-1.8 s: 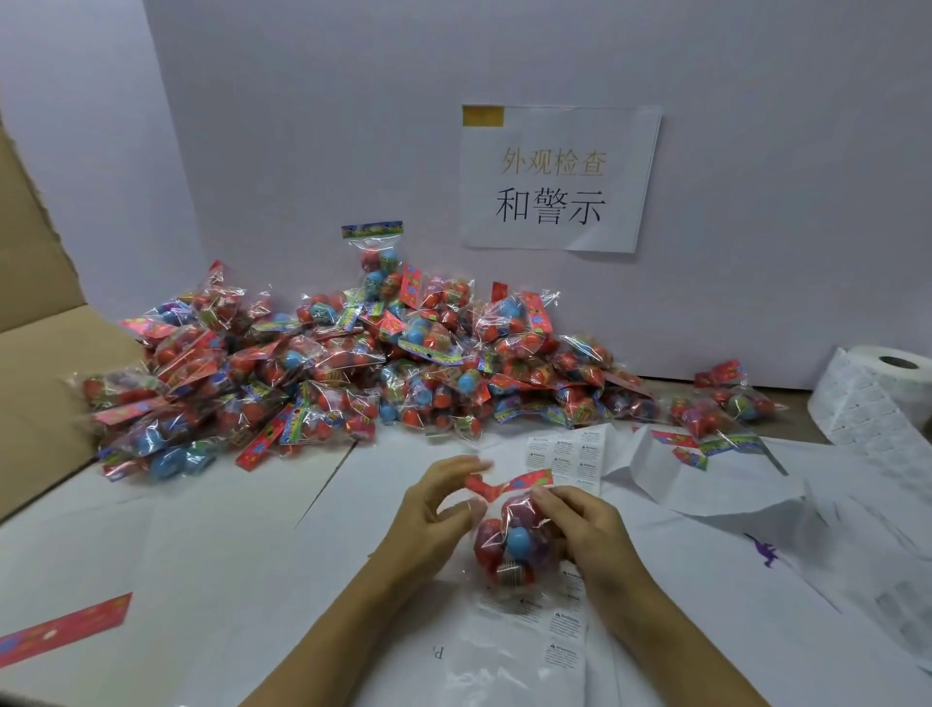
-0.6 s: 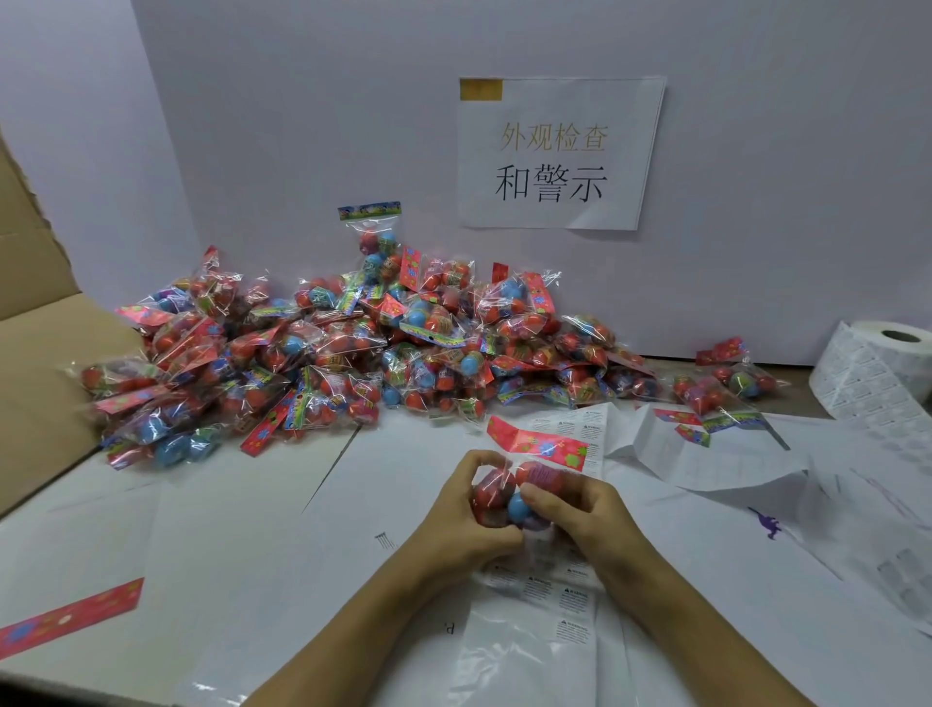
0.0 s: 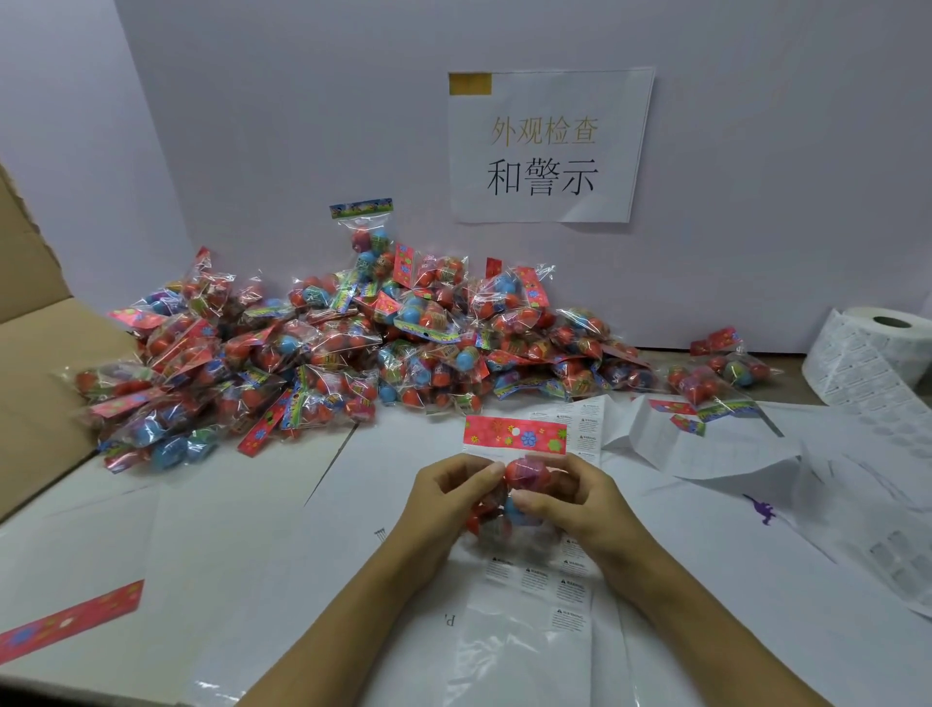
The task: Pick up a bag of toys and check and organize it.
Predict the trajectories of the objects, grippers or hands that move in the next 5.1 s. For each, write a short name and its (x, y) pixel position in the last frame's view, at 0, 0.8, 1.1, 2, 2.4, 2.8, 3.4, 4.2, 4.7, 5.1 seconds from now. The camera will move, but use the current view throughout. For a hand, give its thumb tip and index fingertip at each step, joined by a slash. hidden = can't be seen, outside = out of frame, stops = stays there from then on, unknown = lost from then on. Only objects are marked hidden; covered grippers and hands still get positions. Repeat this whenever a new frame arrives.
clear bag of toy eggs with red header: (517, 488) (528, 503) (520, 493) (530, 482) (538, 470) (521, 443) (519, 442) (523, 438) (523, 441) (499, 429)
left hand: (506, 462)/(508, 477) (516, 467)/(524, 485) (501, 455)/(513, 458) (506, 458)/(519, 463) (527, 486)/(528, 478) (506, 462)/(510, 451) (513, 467)/(508, 447) (513, 473)/(509, 431) (512, 473)/(510, 431) (508, 463)/(505, 431)
right hand: (512, 496)/(518, 459) (533, 468)/(527, 474) (533, 461)/(518, 472) (551, 440)/(537, 456) (567, 435)/(547, 440) (531, 466)/(524, 465) (531, 467)/(534, 456) (553, 460)/(540, 445) (550, 461)/(536, 445) (524, 491)/(521, 436)

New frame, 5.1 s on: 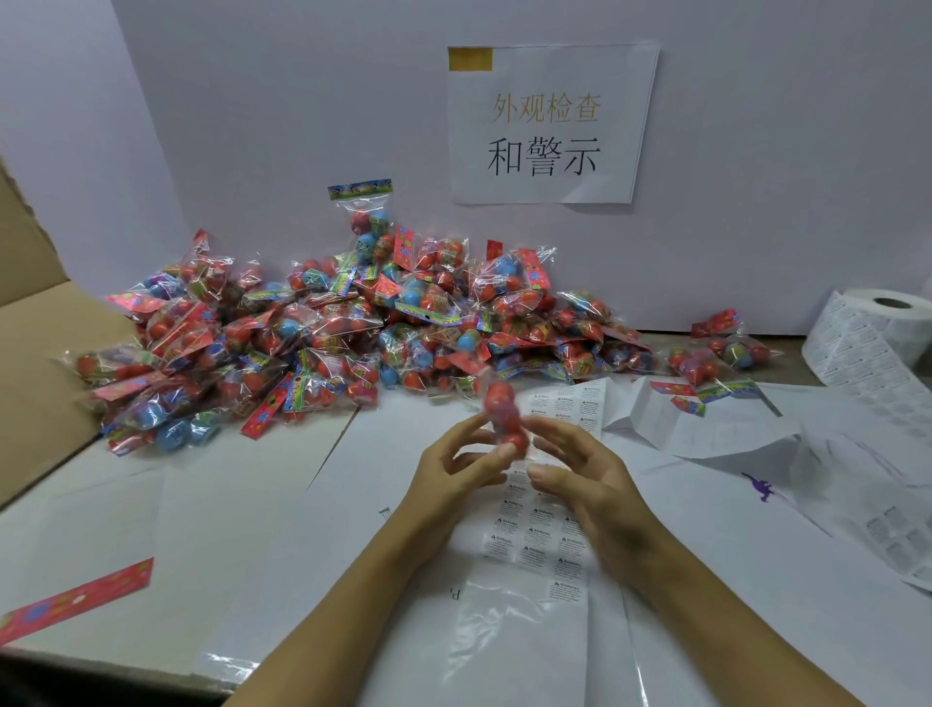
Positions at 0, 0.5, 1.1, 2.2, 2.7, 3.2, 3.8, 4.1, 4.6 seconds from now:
clear bag of toy eggs with red header: (502, 410) (494, 419) (517, 434) (519, 410) (524, 416) stops
left hand: (512, 442)/(508, 412) (518, 455)/(518, 435) (526, 484)/(530, 454) (494, 466)/(501, 453) (501, 471)/(494, 438) (482, 447)/(471, 425) (500, 461)/(499, 431) (495, 466)/(502, 439) (499, 456)/(498, 441)
right hand: (527, 470)/(524, 416) (528, 447)/(542, 429) (521, 474)/(519, 483) (539, 459)/(534, 458) (540, 466)/(544, 469) (540, 466)/(547, 473) (543, 458)/(542, 461) (539, 461)/(536, 464) (539, 456)/(552, 469)

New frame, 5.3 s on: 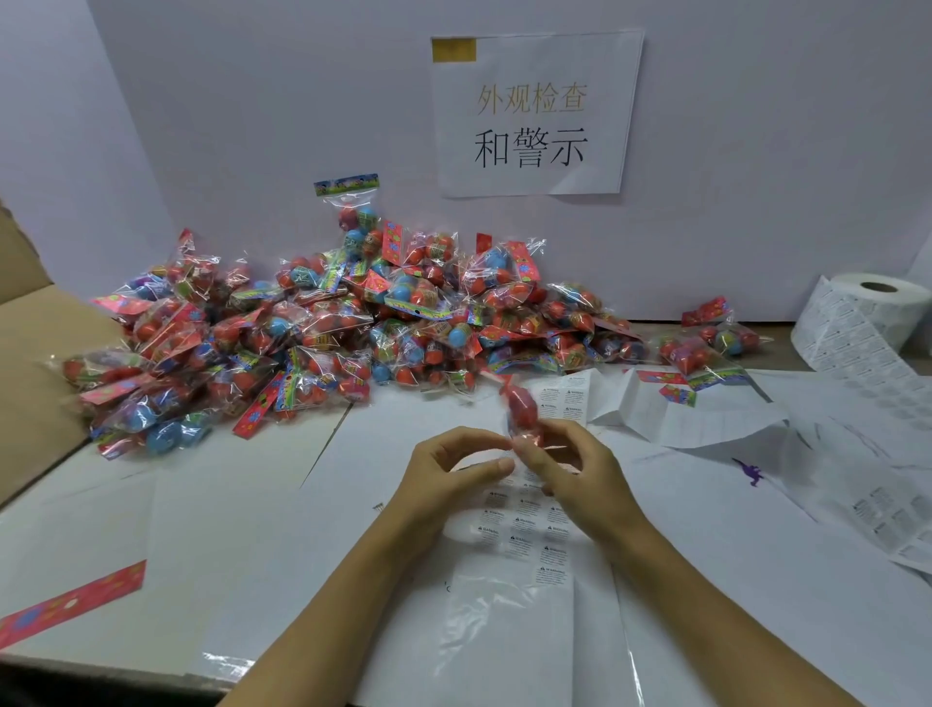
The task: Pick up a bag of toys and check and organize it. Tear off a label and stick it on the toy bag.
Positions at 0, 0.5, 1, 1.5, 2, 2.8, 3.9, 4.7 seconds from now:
clear bag of toy eggs with red header: (521, 414) (494, 425) (512, 472) (511, 475) (518, 464) (428, 430) stops
long white strip of labels: (518, 545) (518, 545) (518, 545) (518, 545) (518, 545) (554, 531) (528, 490) (518, 493)
left hand: (513, 460)/(510, 440) (473, 413)/(484, 416) (507, 449)/(511, 448) (502, 447)/(506, 452) (509, 444)/(506, 435) (495, 445)/(470, 450) (515, 478)/(506, 482) (507, 469)/(508, 471)
right hand: (517, 441)/(524, 426) (525, 448)/(511, 450) (521, 448)/(518, 467) (518, 444)/(514, 465) (525, 443)/(523, 456) (539, 438)/(542, 439) (535, 439)/(561, 482) (516, 485)/(514, 479)

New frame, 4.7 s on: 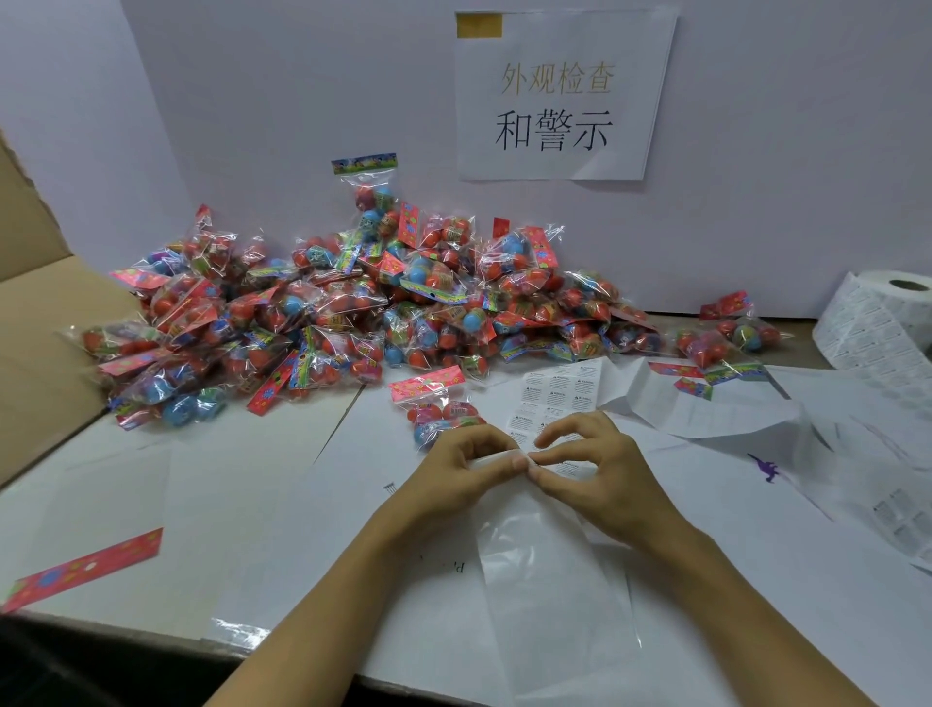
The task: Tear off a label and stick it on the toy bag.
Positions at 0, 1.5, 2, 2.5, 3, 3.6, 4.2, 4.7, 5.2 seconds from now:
clear bag of toy eggs with red header: (438, 411) (438, 411) (438, 411) (438, 411) (498, 404) (515, 441) (528, 442) (490, 412) (497, 418)
long white strip of labels: (532, 478) (535, 504) (542, 513) stops
small white warning label: (527, 459) (589, 407) (533, 451) (527, 442) (583, 371) (594, 372) (606, 379) (549, 423) (526, 455)
left hand: (519, 455)/(520, 457) (534, 477)/(542, 492) (541, 457)/(544, 462) (536, 453)/(519, 445) (495, 445)/(496, 400) (505, 427)/(502, 426) (530, 445)/(513, 422) (505, 436)/(489, 415) (520, 449)/(501, 414)
right hand: (529, 471)/(527, 465) (608, 404)/(595, 410) (537, 449)/(535, 442) (538, 440)/(541, 445) (547, 421)/(574, 375) (529, 440)/(594, 373) (548, 428)/(603, 375) (553, 423)/(552, 429) (530, 451)/(540, 457)

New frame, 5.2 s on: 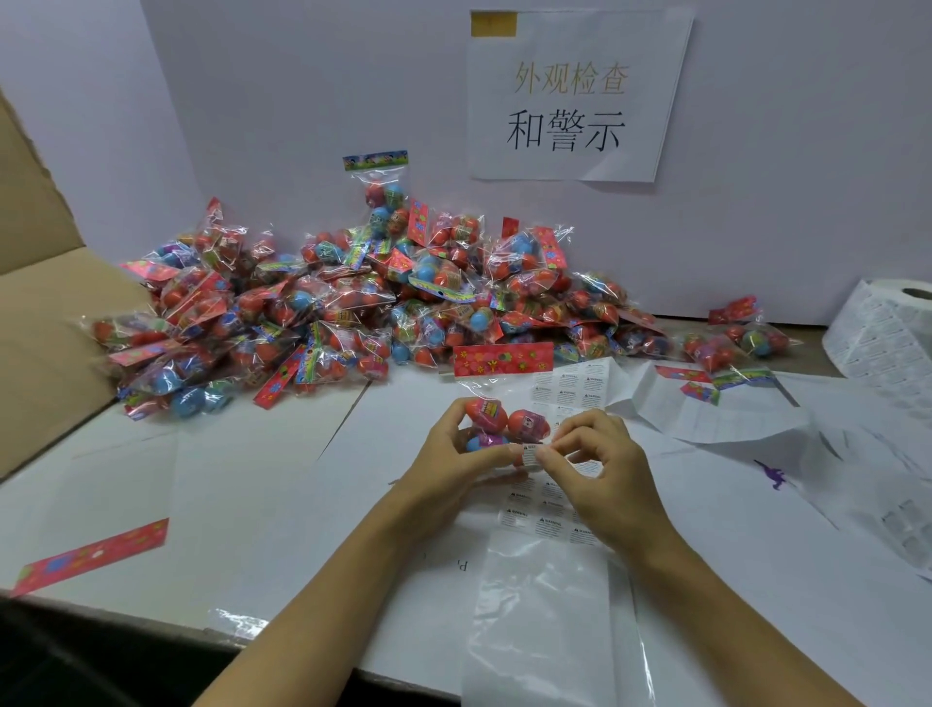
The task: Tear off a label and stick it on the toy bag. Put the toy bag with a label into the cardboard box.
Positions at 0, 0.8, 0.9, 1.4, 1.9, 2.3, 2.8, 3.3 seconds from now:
clear bag of toy eggs with red header: (504, 417) (500, 416) (498, 412) (500, 417) (492, 409) (491, 409) (502, 416) (525, 415)
small white warning label: (532, 455) (527, 452) (530, 449) (532, 453) (525, 444) (521, 442) (528, 451) (555, 452)
left hand: (526, 449)/(507, 413) (532, 462)/(501, 409) (530, 460)/(499, 408) (524, 447)/(503, 409) (516, 435)/(496, 406) (515, 434)/(494, 406) (523, 464)/(504, 408) (519, 426)/(501, 410)
right hand: (536, 451)/(546, 458) (535, 449)/(553, 435) (556, 433)/(569, 423) (543, 441)/(545, 453) (536, 442)/(537, 447) (546, 443)/(537, 444) (557, 432)/(546, 452) (551, 430)/(554, 425)

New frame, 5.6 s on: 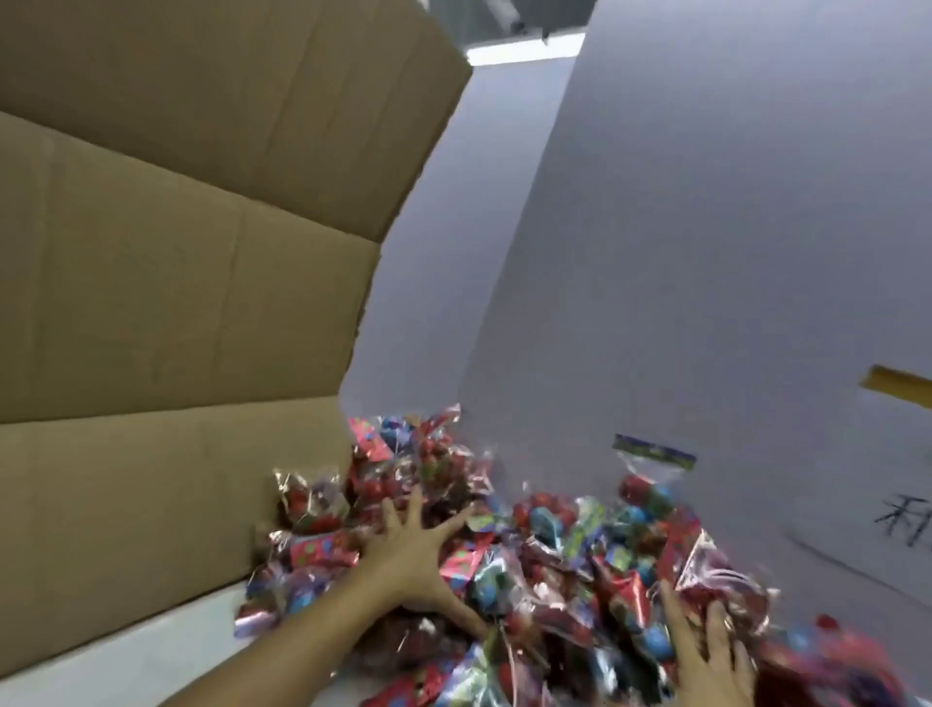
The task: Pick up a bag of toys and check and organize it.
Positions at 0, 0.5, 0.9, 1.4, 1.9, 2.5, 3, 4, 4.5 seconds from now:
heap of bagged toy eggs: (546, 590) (534, 679) outside outside outside stops
left hand: (477, 633)/(469, 508) outside/(490, 634) outside/(494, 704) outside outside outside outside outside outside

